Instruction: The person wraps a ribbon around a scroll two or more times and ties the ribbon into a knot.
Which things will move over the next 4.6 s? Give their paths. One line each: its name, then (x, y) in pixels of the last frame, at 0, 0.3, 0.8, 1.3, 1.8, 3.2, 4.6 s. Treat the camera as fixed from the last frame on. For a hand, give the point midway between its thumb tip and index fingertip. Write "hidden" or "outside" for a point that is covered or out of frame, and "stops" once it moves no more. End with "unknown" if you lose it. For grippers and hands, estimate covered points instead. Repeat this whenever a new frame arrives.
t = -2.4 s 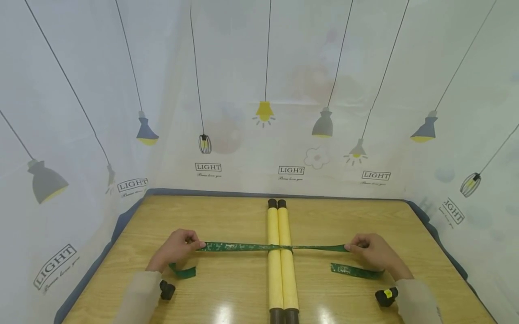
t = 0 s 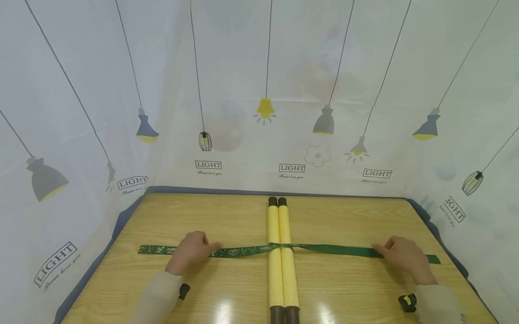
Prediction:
left hand: (218, 244) (230, 246) (238, 249) (240, 249) (243, 243) (259, 228) (266, 227)
right hand: (374, 243) (377, 247) (380, 250) (381, 248) (370, 231) (318, 215) (273, 211)

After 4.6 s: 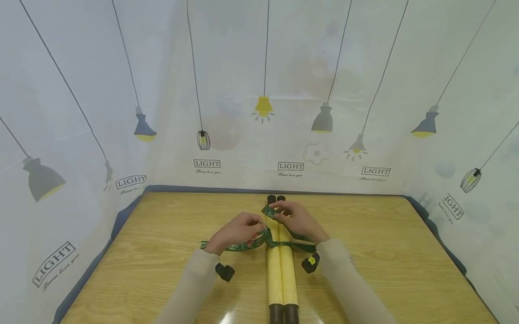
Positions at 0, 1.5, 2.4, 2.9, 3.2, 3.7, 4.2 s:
left hand: (265, 225) (269, 225) (265, 215) (267, 222) (265, 226) (261, 224) (254, 222)
right hand: (272, 209) (267, 224) (271, 227) (271, 227) (271, 227) (273, 226) (274, 224)

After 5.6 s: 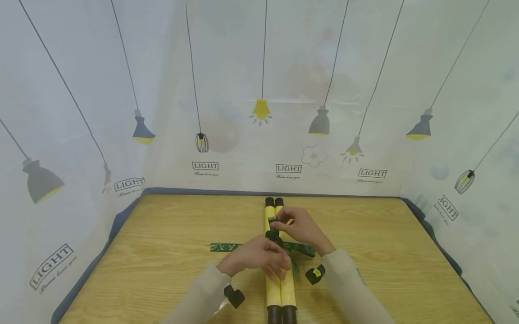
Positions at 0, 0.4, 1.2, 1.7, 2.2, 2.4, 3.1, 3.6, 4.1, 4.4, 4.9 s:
left hand: (287, 254) (276, 243) (272, 219) (273, 222) (270, 222) (268, 222) (263, 221) (258, 220) (250, 221) (247, 222) (243, 225)
right hand: (273, 222) (272, 222) (271, 221) (272, 219) (277, 232) (280, 246) (292, 253) (311, 260) (324, 263) (331, 266) (344, 270)

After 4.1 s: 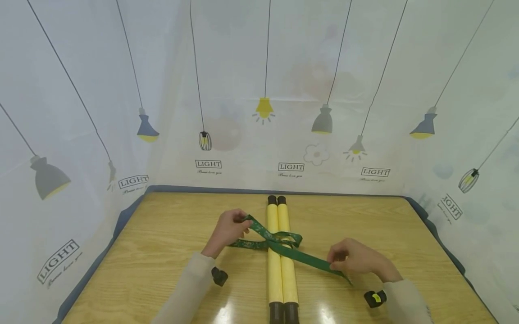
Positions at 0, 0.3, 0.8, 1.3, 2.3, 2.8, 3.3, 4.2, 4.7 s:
green patterned ribbon: (274, 242) (274, 242) (274, 243) (273, 244) (281, 244) (280, 242) (284, 237) (283, 235) (280, 234)
left hand: (253, 219) (249, 220) (246, 223) (247, 225) (278, 242) (280, 247) (282, 237) (279, 229) (275, 226)
right hand: (327, 261) (334, 264) (346, 268) (341, 261) (295, 228) (284, 232) (284, 230) stops

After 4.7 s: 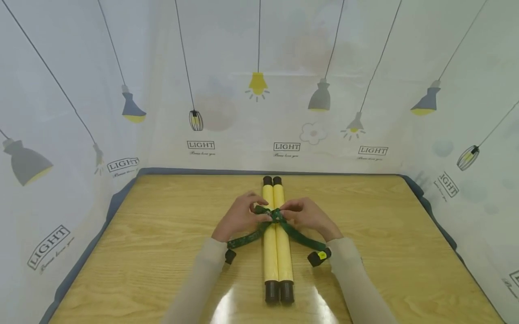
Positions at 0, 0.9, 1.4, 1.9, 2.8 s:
left hand: (270, 209) (255, 210) (249, 208) (243, 213) (240, 217)
right hand: (280, 211) (286, 209) (297, 205) (309, 209) (320, 213)

